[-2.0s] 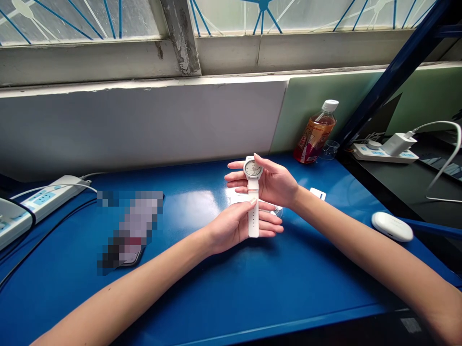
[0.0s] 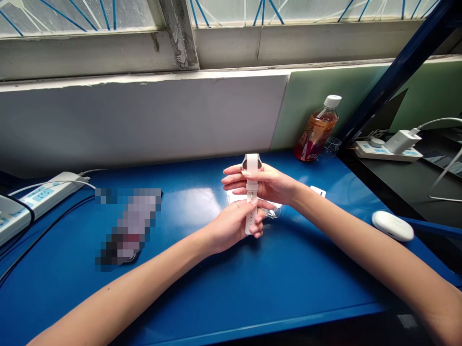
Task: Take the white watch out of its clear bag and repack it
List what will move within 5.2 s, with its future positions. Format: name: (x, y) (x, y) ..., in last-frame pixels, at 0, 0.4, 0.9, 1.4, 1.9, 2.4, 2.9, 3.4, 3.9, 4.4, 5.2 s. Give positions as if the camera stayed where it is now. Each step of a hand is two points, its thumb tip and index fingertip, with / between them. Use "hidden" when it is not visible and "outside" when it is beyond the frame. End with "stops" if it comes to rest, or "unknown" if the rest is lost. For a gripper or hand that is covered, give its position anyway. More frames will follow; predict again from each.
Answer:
white wristwatch: (252, 177) (254, 176) (254, 180) (254, 178) (261, 166) (254, 183) (252, 184) (254, 189) (252, 189) (248, 182) (262, 197)
clear plastic bag with label: (244, 198) (244, 198) (244, 198) (244, 198) (244, 198) (244, 198) (244, 198) (244, 198) (244, 198) (244, 198) (254, 207)
left hand: (264, 199)/(274, 210) (267, 208)/(278, 210) (267, 211)/(279, 213) (265, 208)/(279, 210) (232, 179)/(270, 197) (265, 202)/(270, 201) (264, 202)/(272, 212) (268, 205)/(274, 215) (263, 204)/(272, 214) (259, 195)/(261, 199) (254, 216)/(251, 188)
right hand: (243, 173)/(228, 172) (247, 168)/(229, 163) (254, 151)/(227, 170) (255, 152)/(228, 170) (260, 142)/(257, 156) (248, 165)/(240, 173) (261, 153)/(232, 166) (261, 150)/(231, 173) (266, 148)/(231, 174) (249, 163)/(236, 168) (272, 192)/(267, 192)

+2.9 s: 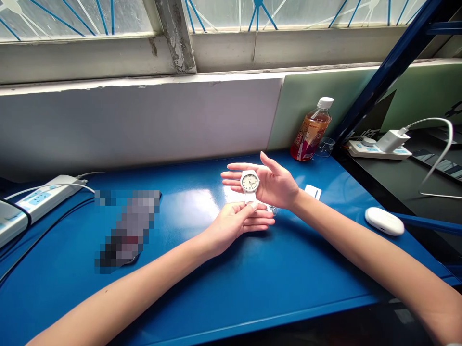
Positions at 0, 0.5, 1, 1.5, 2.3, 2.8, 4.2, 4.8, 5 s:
white wristwatch: (250, 184) (252, 189) (250, 189) (246, 181) (259, 196) (268, 194) (257, 199) (250, 201) (245, 200)
clear plastic bag with label: (240, 197) (240, 197) (240, 197) (240, 197) (252, 206) (253, 205) (249, 203) (244, 203) (243, 202)
left hand: (261, 201)/(269, 210) (266, 203)/(271, 214) (260, 203)/(270, 213) (256, 194)/(259, 198) (252, 215)/(249, 188) (252, 215)/(248, 194) (248, 211)/(246, 195) (244, 215)/(242, 195) (243, 215)/(241, 195)
right hand: (258, 153)/(230, 167) (258, 151)/(229, 173) (263, 148)/(230, 174) (246, 163)/(234, 169) (270, 191)/(265, 192) (280, 188)/(275, 190) (264, 201)/(260, 198) (268, 209)/(253, 182) (263, 209)/(253, 183)

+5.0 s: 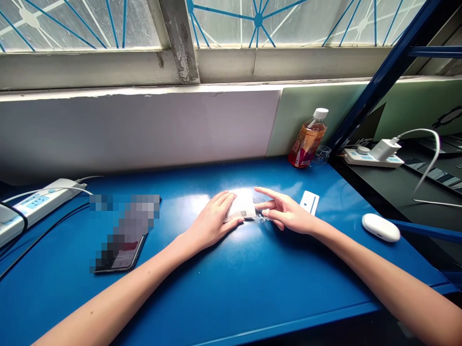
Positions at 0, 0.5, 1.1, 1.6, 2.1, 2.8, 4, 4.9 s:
clear plastic bag with label: (243, 207) (245, 208) (247, 209) (246, 210) (246, 210) (245, 210) (249, 211) (252, 212)
left hand: (244, 220)/(241, 200) (243, 221)/(240, 200) (243, 222)/(241, 198) (244, 222)/(242, 199) (245, 224)/(243, 199) (245, 222)/(243, 200) (245, 224)/(245, 199) (246, 235)/(240, 190)
right hand: (263, 214)/(253, 188) (281, 182)/(275, 181) (267, 198)/(262, 196) (261, 205)/(255, 204) (260, 216)/(251, 209) (260, 216)/(248, 210) (266, 202)/(259, 202) (260, 195)/(257, 192)

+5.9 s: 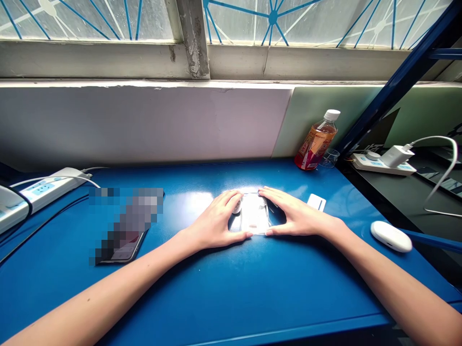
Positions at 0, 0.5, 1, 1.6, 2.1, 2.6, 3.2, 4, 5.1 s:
left hand: (251, 236)/(248, 197) (248, 234)/(244, 195) (249, 233)/(247, 196) (246, 230)/(245, 196) (234, 211)/(245, 201) (248, 227)/(245, 200) (243, 228)/(238, 196) (243, 230)/(241, 197) (242, 227)/(244, 196)
right hand: (268, 236)/(258, 192) (268, 236)/(259, 190) (268, 235)/(260, 190) (266, 234)/(258, 191) (271, 207)/(272, 213) (268, 226)/(260, 196) (268, 221)/(263, 193) (268, 222)/(262, 196) (267, 202)/(264, 196)

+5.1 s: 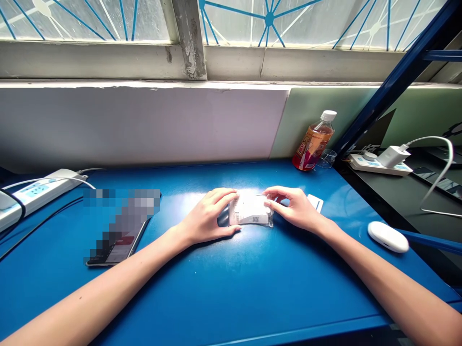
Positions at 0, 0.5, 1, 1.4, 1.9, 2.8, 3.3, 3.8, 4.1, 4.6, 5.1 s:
right hand: (264, 203)/(261, 197) (266, 227)/(256, 200) (266, 231)/(258, 196) (271, 234)/(263, 194) (269, 232)/(262, 194) (263, 222)/(259, 198) (270, 212)/(258, 207) (270, 212)/(258, 205) (267, 211)/(257, 206) (268, 211)/(256, 202) (271, 210)/(259, 199)

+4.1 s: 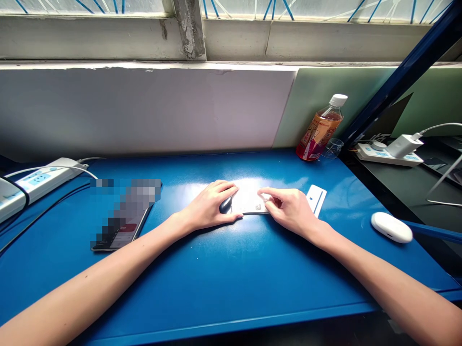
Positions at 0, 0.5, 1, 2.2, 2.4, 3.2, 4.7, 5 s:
white wristwatch: (249, 198) (250, 199) (249, 198) (246, 198) (245, 197) (248, 197) (259, 192) (264, 189)
right hand: (269, 200)/(258, 196) (269, 201)/(257, 191) (272, 199)/(260, 189) (268, 197)/(264, 196) (270, 199)/(260, 194) (266, 203)/(261, 199) (277, 190)/(266, 184) (279, 186)/(272, 183)

